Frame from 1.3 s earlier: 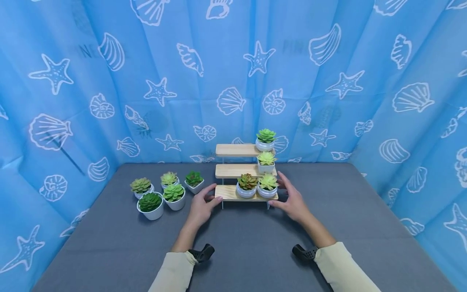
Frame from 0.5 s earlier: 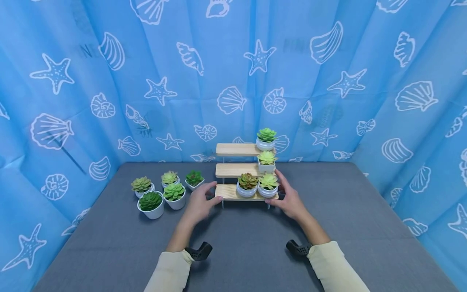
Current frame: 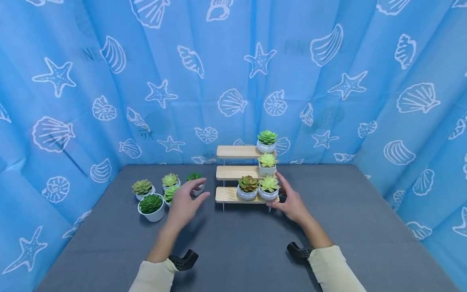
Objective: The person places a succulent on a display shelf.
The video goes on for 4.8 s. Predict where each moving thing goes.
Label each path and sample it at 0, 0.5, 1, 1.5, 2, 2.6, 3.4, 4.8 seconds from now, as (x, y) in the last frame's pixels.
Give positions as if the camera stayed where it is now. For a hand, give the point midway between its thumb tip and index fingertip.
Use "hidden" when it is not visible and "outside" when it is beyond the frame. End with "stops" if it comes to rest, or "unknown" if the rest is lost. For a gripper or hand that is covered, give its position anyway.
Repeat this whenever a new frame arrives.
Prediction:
dark green succulent in tall round white pot: (152, 208) (152, 208) (152, 208) (151, 207) (151, 207) (154, 201) (203, 187) (230, 165)
left hand: (212, 187) (182, 193) (154, 202) (150, 207) (150, 205) (154, 198) (204, 183) (231, 161)

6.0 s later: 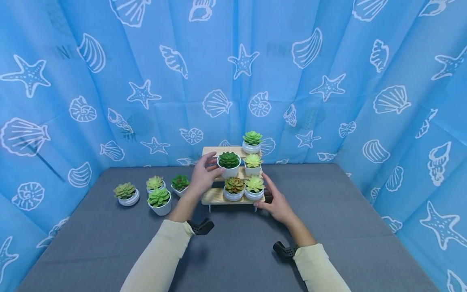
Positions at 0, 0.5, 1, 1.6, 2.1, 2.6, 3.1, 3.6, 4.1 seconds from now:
bright green succulent in tall round white pot: (160, 201) (160, 201) (160, 201) (160, 201) (160, 201) (159, 201) (160, 200) (162, 194) (171, 173)
left hand: (225, 160) (218, 162) (201, 178) (169, 193) (158, 200) (159, 201) (162, 198) (163, 190) (174, 169)

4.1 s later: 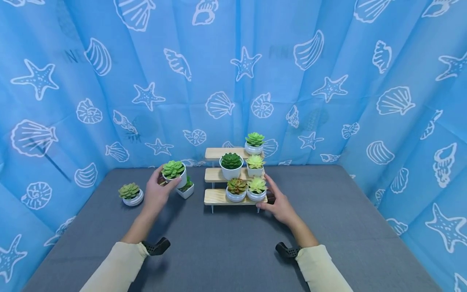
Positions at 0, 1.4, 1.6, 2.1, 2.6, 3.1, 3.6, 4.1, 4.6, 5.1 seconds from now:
bright green succulent in tall round white pot: (174, 174) (215, 145) (218, 145) (225, 142) (230, 141) stops
left hand: (177, 170) (217, 140) (220, 140) (224, 140) (227, 140) (215, 147) (192, 161) (169, 182) (150, 198) (134, 202)

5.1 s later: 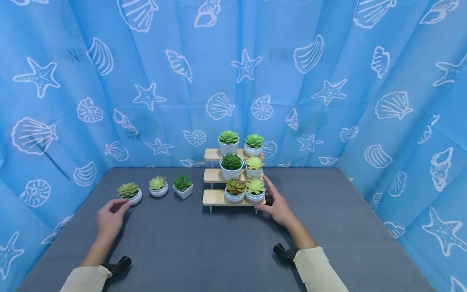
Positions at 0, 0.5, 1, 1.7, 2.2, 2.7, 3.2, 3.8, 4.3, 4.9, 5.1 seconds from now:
olive green succulent in squat round white pot: (130, 194) (130, 194) (132, 192) (135, 185) (147, 168) (153, 161) (173, 150) (198, 145) (210, 145) stops
left hand: (132, 201) (127, 199) (133, 194) (136, 186) (150, 168) (157, 161) (177, 151) (201, 146) (212, 145) stops

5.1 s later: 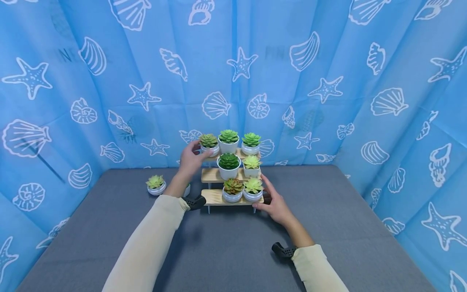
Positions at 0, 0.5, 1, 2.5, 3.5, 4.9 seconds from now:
pale green succulent in squat round white pot: (156, 185) (156, 185) (156, 185) (156, 185) (156, 182) (200, 171)
left hand: (211, 145) (197, 152) (175, 161) (159, 185) (159, 183) (204, 171)

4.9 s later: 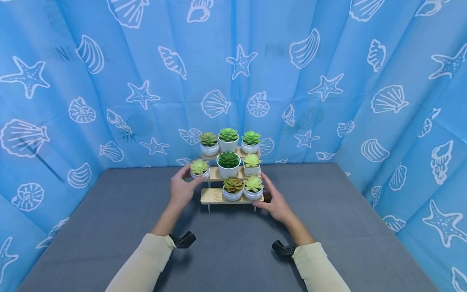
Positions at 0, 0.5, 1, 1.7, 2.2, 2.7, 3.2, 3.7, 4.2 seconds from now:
pale green succulent in squat round white pot: (200, 170) (208, 169) stops
left hand: (204, 169) (211, 167) (212, 167) (200, 172) (186, 180) (182, 184) (180, 187) (180, 192) (183, 192)

